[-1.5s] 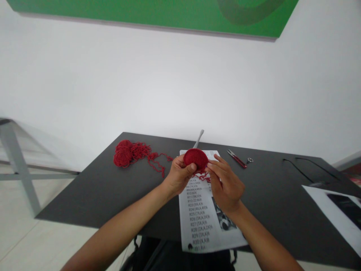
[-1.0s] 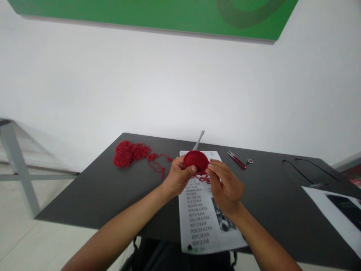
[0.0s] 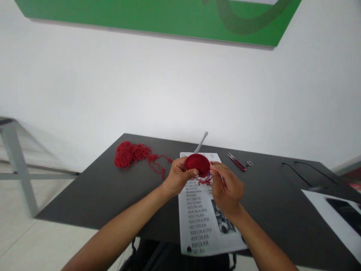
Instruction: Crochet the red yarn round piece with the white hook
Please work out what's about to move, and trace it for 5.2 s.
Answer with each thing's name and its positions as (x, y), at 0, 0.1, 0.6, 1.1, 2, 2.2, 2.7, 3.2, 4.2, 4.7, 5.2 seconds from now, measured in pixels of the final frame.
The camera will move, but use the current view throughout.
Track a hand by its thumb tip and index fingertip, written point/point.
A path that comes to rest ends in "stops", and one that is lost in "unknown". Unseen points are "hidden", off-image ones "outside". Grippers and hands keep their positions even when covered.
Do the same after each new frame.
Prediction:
white crochet hook: (200, 144) (200, 144) (201, 145) (201, 145) (202, 147) (203, 147) (203, 146) (204, 147) (205, 147) (206, 149) (207, 149)
left hand: (200, 174)/(200, 167) (200, 174)/(199, 167) (201, 174)/(199, 168) (200, 174)/(199, 169) (201, 176)/(200, 170) (201, 176)/(200, 170) (202, 176)/(200, 170) (202, 178)/(201, 170) (202, 178)/(201, 172) stops

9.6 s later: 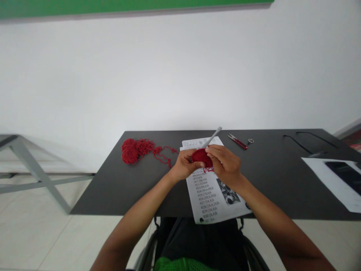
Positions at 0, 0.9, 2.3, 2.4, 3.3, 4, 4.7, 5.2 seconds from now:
red crocheted round piece: (201, 157) (201, 158) (202, 161) (202, 161) (203, 163) stops
right hand: (211, 155)/(204, 153) (209, 156)/(202, 153) (209, 157)/(201, 155) (210, 157)/(201, 155) (209, 158)/(201, 157) stops

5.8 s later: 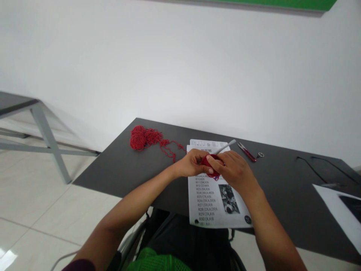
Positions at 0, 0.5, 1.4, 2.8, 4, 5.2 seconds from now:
white crochet hook: (222, 149) (221, 149) (220, 150) (220, 149) (219, 149) (228, 155)
left hand: (217, 175)/(218, 168) (217, 175)/(217, 169) (217, 175)/(218, 170) (219, 174)/(217, 172) (218, 174)/(215, 171) (217, 180)/(215, 175)
right hand: (215, 163)/(207, 159) (215, 162)/(207, 160) (215, 161)/(206, 161) (217, 163)/(205, 164) (214, 167)/(203, 167) (226, 148)/(217, 154)

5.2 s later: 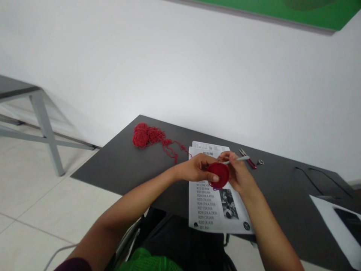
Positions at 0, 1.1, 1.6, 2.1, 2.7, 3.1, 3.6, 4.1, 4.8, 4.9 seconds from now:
red crocheted round piece: (218, 175) (223, 164) (223, 160) (231, 156) (227, 158) (230, 162) (225, 164) (211, 170) (216, 165) (215, 165)
white crochet hook: (233, 160) (246, 160) (245, 163) (257, 161) (254, 162) (245, 154) (242, 154) (229, 163) (241, 163) (239, 166)
left hand: (223, 185)/(220, 179) (220, 156)/(207, 164) (216, 149)/(206, 155) (218, 160)/(212, 162) (213, 147)/(206, 155) (210, 146)/(207, 149) (189, 130)/(211, 139) (201, 144)/(213, 150) (201, 136)/(211, 136) (211, 148)/(214, 136)
right hand: (232, 153)/(222, 158) (228, 154)/(228, 153) (225, 155)/(225, 155) (238, 150)/(236, 148) (235, 152)/(234, 150) (237, 149)/(234, 150) (230, 151)/(227, 152) (211, 159)/(210, 159) (221, 155)/(220, 154) (219, 157)/(218, 155)

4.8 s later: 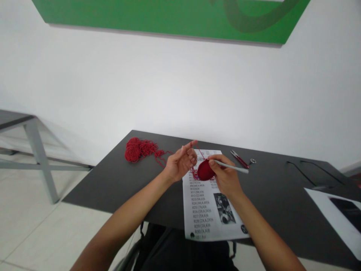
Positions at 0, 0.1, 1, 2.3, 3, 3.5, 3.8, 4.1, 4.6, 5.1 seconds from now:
red crocheted round piece: (205, 170) (204, 170) (202, 169) (206, 172) (205, 170) (202, 169) (202, 171) (199, 165) stops
white crochet hook: (227, 166) (226, 169) (225, 183) (239, 162) (237, 175) (216, 191) (222, 191) (227, 182) (230, 178) (232, 173)
left hand: (186, 145)/(197, 143) (197, 155)/(200, 142) (202, 164)/(198, 143) (207, 171)/(201, 142) (206, 169)/(199, 141) (206, 164)/(198, 142) (203, 163)/(203, 149) (200, 159)/(194, 137) (198, 158)/(195, 137) (199, 159)/(196, 139)
right hand: (208, 160)/(209, 159) (207, 162)/(207, 160) (207, 168)/(205, 167) (222, 159)/(214, 163) (215, 169)/(211, 167) (206, 171)/(200, 167) (206, 170)/(201, 168) (206, 168)/(205, 166) (211, 164)/(206, 162) (212, 161)/(206, 163)

